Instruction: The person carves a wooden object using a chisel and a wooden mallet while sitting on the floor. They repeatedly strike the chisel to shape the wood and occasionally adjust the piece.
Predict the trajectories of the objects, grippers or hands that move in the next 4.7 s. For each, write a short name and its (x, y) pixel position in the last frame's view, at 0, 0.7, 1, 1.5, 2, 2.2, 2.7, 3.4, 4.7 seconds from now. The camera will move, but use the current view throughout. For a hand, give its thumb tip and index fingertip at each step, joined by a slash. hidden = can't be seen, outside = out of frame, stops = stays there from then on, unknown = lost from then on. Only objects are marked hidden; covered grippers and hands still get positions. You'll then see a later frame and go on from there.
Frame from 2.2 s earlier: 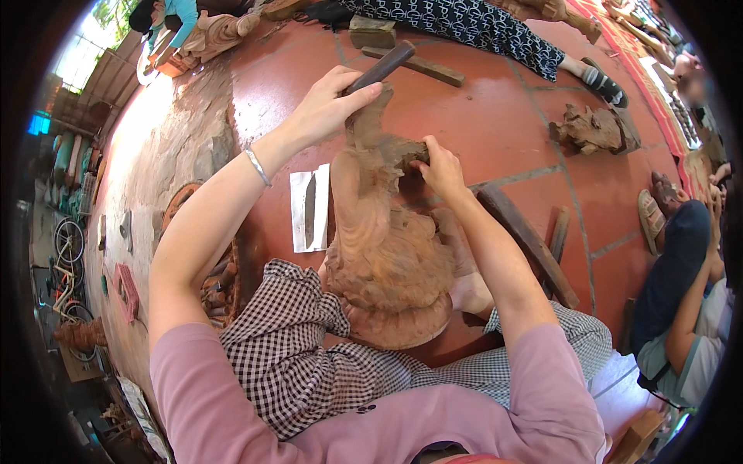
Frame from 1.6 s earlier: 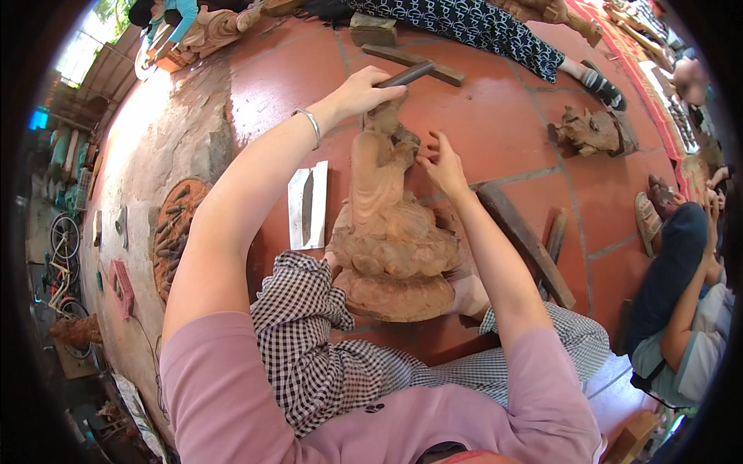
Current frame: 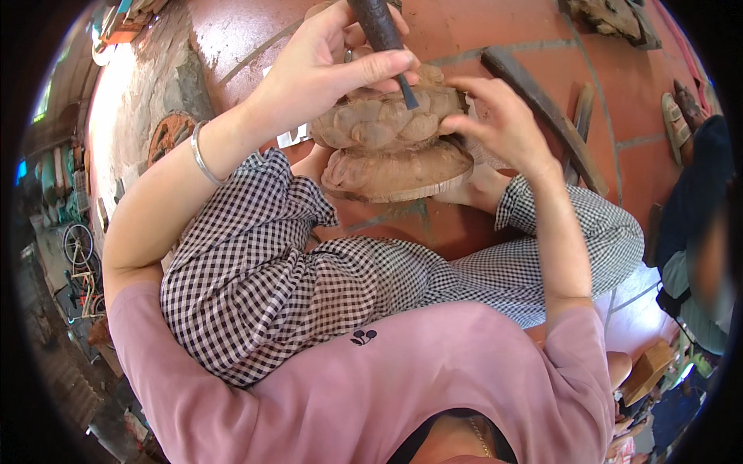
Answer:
dark wooden mallet: (548, 116) (542, 103) (565, 91) (578, 94) (537, 109) (538, 108) (534, 106) (533, 105) (529, 114)
dark-handled flat chisel: (383, 35) (362, 80) (355, 77) (302, 17) (151, 163) hidden hidden hidden hidden
dark-handled carving gouge: hidden hidden hidden hidden hidden hidden hidden (191, 188) (339, 21)
left hand: (399, 52)/(401, 22) (391, 120)/(396, 93) (379, 113)/(388, 88) (318, 15)/(323, 6) (153, 168)/(136, 175) (172, 199)/(171, 202) (181, 215)/(178, 225) (180, 188)/(182, 188) (399, 82)/(392, 82)
right hand: (450, 121)/(461, 78) (550, 126)/(560, 103) (557, 107)/(567, 77) (563, 105)/(573, 85) (552, 133)/(563, 106) (552, 136)/(563, 113) (550, 138)/(560, 115) (548, 138)/(557, 116) (538, 133)/(545, 114)

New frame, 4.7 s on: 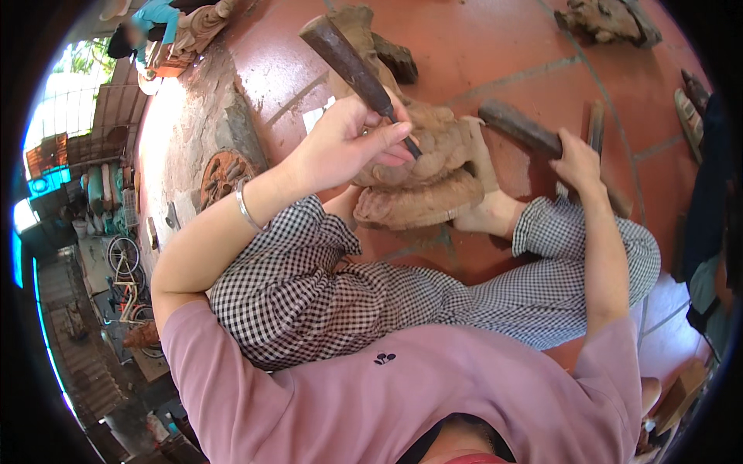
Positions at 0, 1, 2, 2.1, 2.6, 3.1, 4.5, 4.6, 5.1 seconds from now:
dark wooden mallet: (546, 142) (557, 99) (588, 91) (576, 96) (593, 106) (553, 103) (564, 95) (563, 95) (503, 108)
dark-handled carving gouge: (360, 81) (382, 109) (391, 111) (387, 110) (407, 113) (420, 121) (395, 116) (418, 131) (421, 147)
left hand: (408, 128)/(406, 127) (403, 156)/(396, 150) (407, 156)/(398, 151) (407, 155)/(398, 150) (410, 160)/(401, 150) (411, 162)/(403, 154) (410, 162)/(405, 151) (416, 167)/(411, 153) (414, 167)/(409, 154)
right hand: (557, 160)/(562, 140) (531, 114)/(535, 69) (578, 118)/(582, 66) (579, 119)/(583, 67) (578, 125)/(582, 72) (573, 146)/(569, 88) (554, 140)/(571, 92) (557, 140)/(573, 95) (579, 149)/(578, 97)

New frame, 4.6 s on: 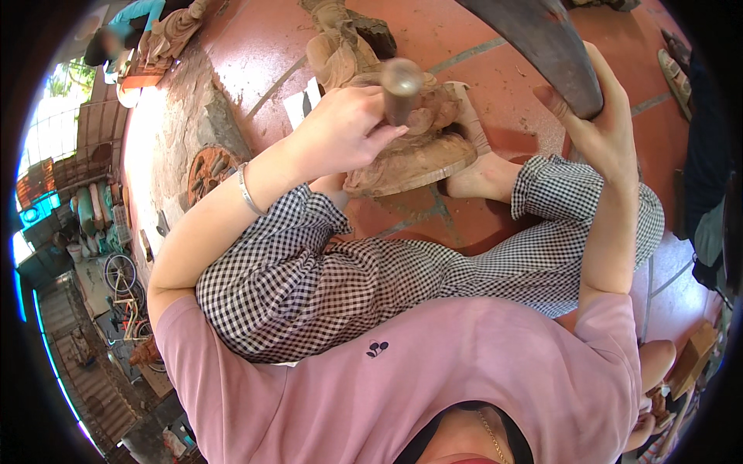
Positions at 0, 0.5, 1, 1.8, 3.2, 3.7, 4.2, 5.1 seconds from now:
dark wooden mallet: (546, 44) (486, 62) (481, 73) (623, 81) (478, 122) (491, 97) (498, 75) (491, 92)
dark-handled carving gouge: (399, 95) (405, 112) (393, 99) (375, 79) hidden (380, 125) (365, 84) (404, 77)
left hand: (402, 133)/(394, 119) (399, 134)/(393, 121) (400, 137)/(397, 120) (390, 127)/(386, 116) (421, 163)/(441, 112) (395, 141)/(396, 132) (383, 123)/(379, 114) (389, 116)/(383, 103)
right hand: (546, 90)/(556, 43) (570, 98)/(562, 44) (554, 86)/(556, 54) (564, 99)/(571, 72) (547, 119)/(560, 77) (518, 121)/(532, 85) (496, 105)/(513, 82) (492, 114)/(506, 95)

